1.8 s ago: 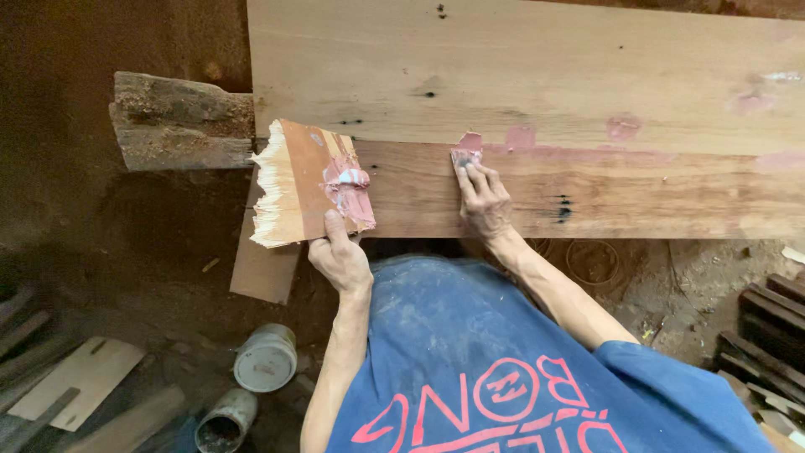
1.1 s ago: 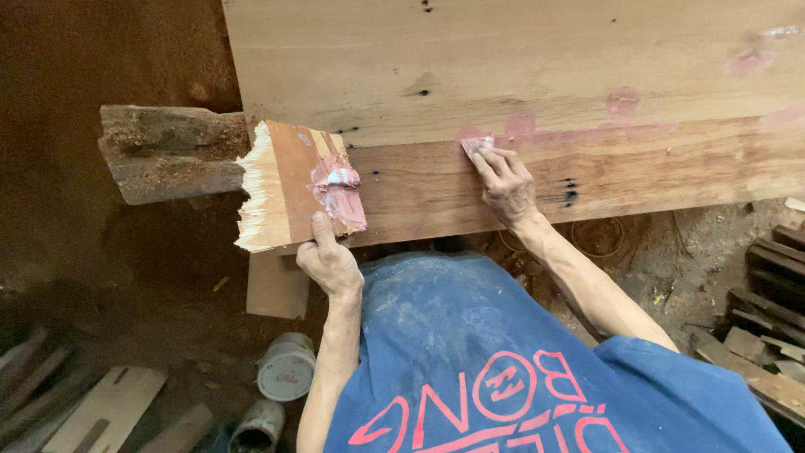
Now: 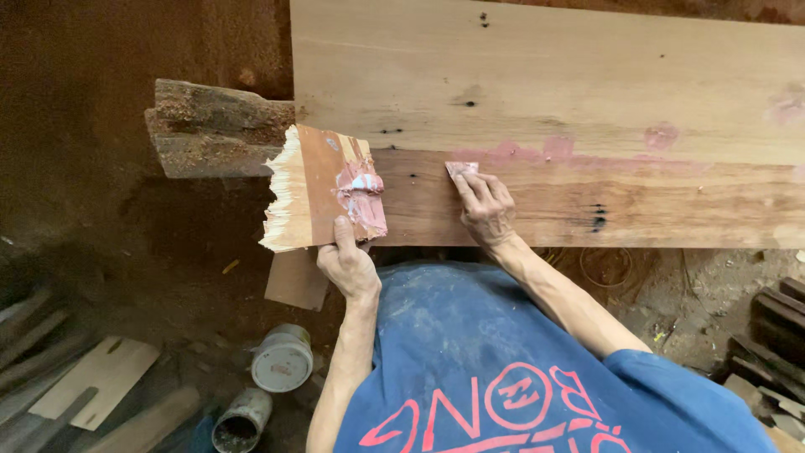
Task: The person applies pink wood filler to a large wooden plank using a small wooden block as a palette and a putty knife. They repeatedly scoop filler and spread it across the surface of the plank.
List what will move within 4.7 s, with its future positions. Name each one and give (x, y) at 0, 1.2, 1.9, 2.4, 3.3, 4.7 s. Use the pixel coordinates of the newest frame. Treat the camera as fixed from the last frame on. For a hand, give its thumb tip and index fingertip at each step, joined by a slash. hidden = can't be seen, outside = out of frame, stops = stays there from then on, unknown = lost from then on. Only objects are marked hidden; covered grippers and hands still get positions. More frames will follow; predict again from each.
broken wooden palette block with pink filler: (323, 189) (319, 197) (274, 225) (270, 224) (263, 243) (281, 236)
small putty knife: (462, 170) (552, 151) (396, 175) (373, 170) (386, 144) (355, 266)
left hand: (338, 220)/(353, 218) (329, 224)/(346, 224) (288, 251)/(304, 242) (287, 250)/(302, 241) (278, 267)/(293, 257) (309, 268)/(325, 260)
right hand: (466, 185)/(456, 169) (557, 150)/(558, 145) (404, 199)/(390, 177) (380, 192)/(365, 172) (414, 163)/(390, 154) (376, 268)/(364, 264)

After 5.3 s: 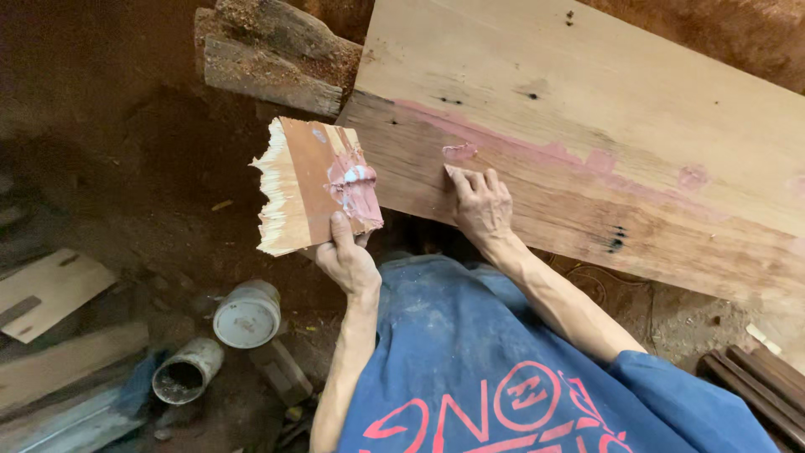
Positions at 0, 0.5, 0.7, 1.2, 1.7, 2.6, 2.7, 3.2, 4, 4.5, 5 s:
broken wooden palette block with pink filler: (316, 184) (310, 182) (303, 183) (292, 197) (300, 193) (351, 174) (348, 174) (353, 162) (360, 157) (372, 153) (400, 141)
small putty knife: (453, 171) (431, 148) (417, 132) (405, 146) (403, 118) (469, 108) (472, 116) (479, 108) (464, 120) (499, 130) (584, 164)
left hand: (333, 216)/(342, 205) (327, 213)/(337, 204) (324, 215)/(326, 202) (314, 225)/(315, 213) (319, 225)/(322, 213) (366, 205)/(374, 199) (362, 205)/(369, 198) (366, 194)/(377, 192) (372, 187)/(376, 183) (382, 186)/(385, 183) (405, 176)/(410, 178)
right hand: (464, 191)/(451, 166) (442, 174)/(432, 146) (417, 163)/(412, 134) (412, 164)/(401, 141) (421, 139)/(401, 126) (466, 138)/(465, 108) (468, 145)/(467, 119) (478, 134)/(471, 109) (460, 146)/(460, 125) (493, 149)/(492, 128) (575, 181)/(578, 166)

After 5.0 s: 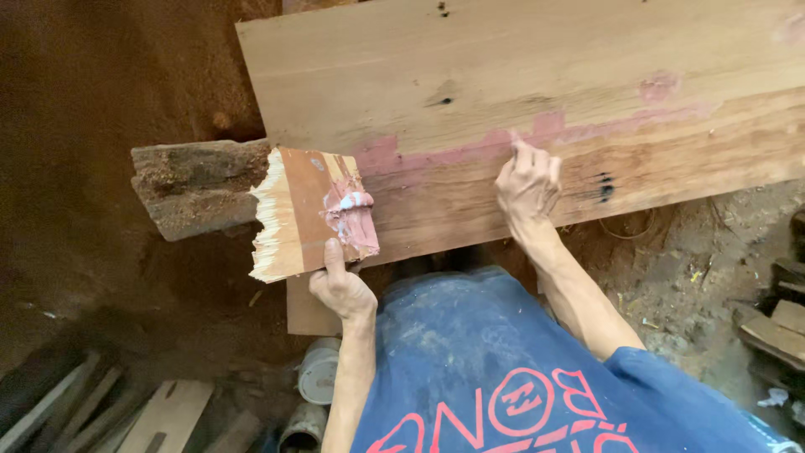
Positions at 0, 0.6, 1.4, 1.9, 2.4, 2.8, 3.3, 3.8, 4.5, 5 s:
broken wooden palette block with pink filler: (312, 211) (305, 217) (438, 189) (472, 186) (394, 192) (337, 180) (349, 144) (369, 134) (385, 124) (398, 126)
small putty knife: (517, 138) (421, 173) (530, 177) (555, 167) (478, 113) (474, 133) (463, 134) (486, 106) (473, 140) (458, 153)
left hand: (329, 243)/(341, 237) (310, 251)/(323, 237) (458, 230)/(475, 227) (487, 220)/(499, 216) (407, 224)/(417, 213) (347, 213)/(360, 200) (359, 175)/(375, 174) (382, 171)/(395, 169) (395, 166)/(411, 165) (406, 163)/(425, 175)
right hand: (515, 159)/(513, 143) (420, 178)/(413, 164) (543, 176)/(526, 166) (575, 170)/(558, 159) (486, 140)/(483, 115) (485, 149)/(472, 130) (477, 153)/(458, 128) (494, 132)/(484, 108) (491, 142)/(481, 132) (481, 173)/(466, 154)

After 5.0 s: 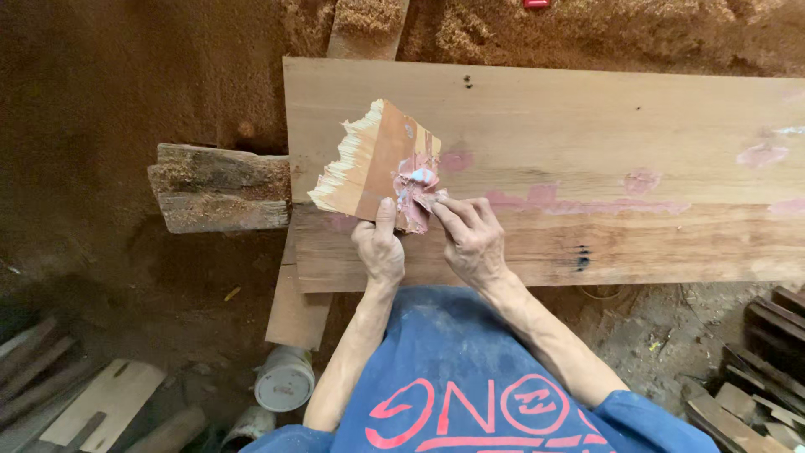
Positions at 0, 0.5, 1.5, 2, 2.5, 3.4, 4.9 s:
broken wooden palette block with pink filler: (381, 167) (332, 166) (332, 164) (332, 167) (328, 158) (318, 157) (330, 163)
small putty knife: (430, 200) (457, 170) (466, 138) (460, 117) (445, 126) (453, 152) (460, 160)
left hand: (384, 201)/(400, 213) (343, 194)/(363, 206) (344, 196)/(362, 205) (342, 194)/(360, 202) (340, 192)/(354, 191) (340, 196)/(360, 230) (340, 197)/(357, 218)
right hand: (449, 221)/(436, 203) (459, 195)/(452, 172) (477, 165)/(468, 141) (464, 148)/(458, 121) (457, 146)/(438, 122) (464, 169)/(451, 152) (465, 179)/(459, 158)

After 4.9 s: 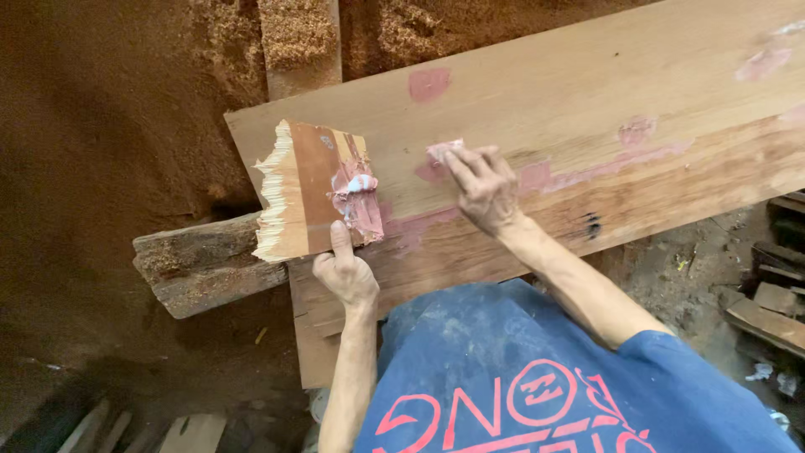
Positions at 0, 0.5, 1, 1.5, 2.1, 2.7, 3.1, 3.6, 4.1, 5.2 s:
broken wooden palette block with pink filler: (316, 191) (332, 196) (345, 200) (375, 199) (446, 194) (490, 192) (495, 161) (537, 219) (526, 287) (515, 308)
small putty knife: (445, 151) (445, 159) (541, 176) (491, 181) (641, 77) (625, 39) (622, 124) (604, 248) (570, 347) (598, 279)
left hand: (335, 224)/(358, 238) (348, 230)/(364, 238) (355, 225)/(368, 237) (383, 226)/(389, 226) (457, 223)/(461, 226) (507, 213)/(505, 211) (506, 194)/(517, 214) (546, 266)/(546, 264) (533, 326)/(529, 322) (527, 344)/(529, 335)
right hand: (456, 169)/(444, 150) (447, 177)/(441, 153) (542, 207)/(542, 175) (481, 198)/(488, 186) (640, 99)/(646, 75) (621, 43)/(621, 46) (636, 134)/(627, 123) (608, 264)/(610, 245) (587, 352)/(581, 343) (609, 295)/(597, 279)

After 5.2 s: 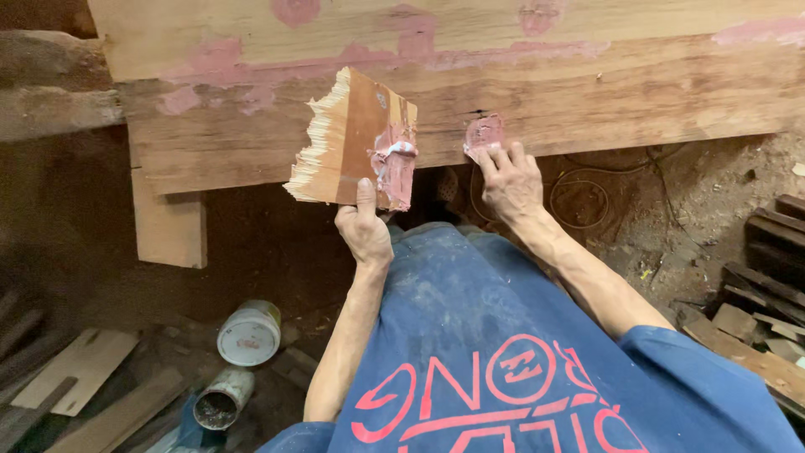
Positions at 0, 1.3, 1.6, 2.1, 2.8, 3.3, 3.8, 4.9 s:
broken wooden palette block with pink filler: (356, 143) (388, 130) (393, 135) (353, 134) (352, 131) (355, 130) (375, 128) (368, 129)
small putty knife: (479, 151) (439, 151) (417, 164) (480, 127) (485, 140) (500, 164) (488, 136) (526, 142)
left hand: (362, 183)/(377, 185) (393, 172)/(401, 174) (400, 173)/(405, 179) (360, 169)/(381, 183) (358, 168)/(376, 171) (357, 165)/(378, 171) (370, 160)/(387, 171) (365, 160)/(381, 172)
right hand: (490, 172)/(479, 151) (452, 162)/(450, 147) (429, 175)/(423, 160) (487, 150)/(486, 124) (492, 168)/(481, 139) (497, 190)/(499, 162) (479, 151)/(484, 131) (523, 162)/(522, 141)

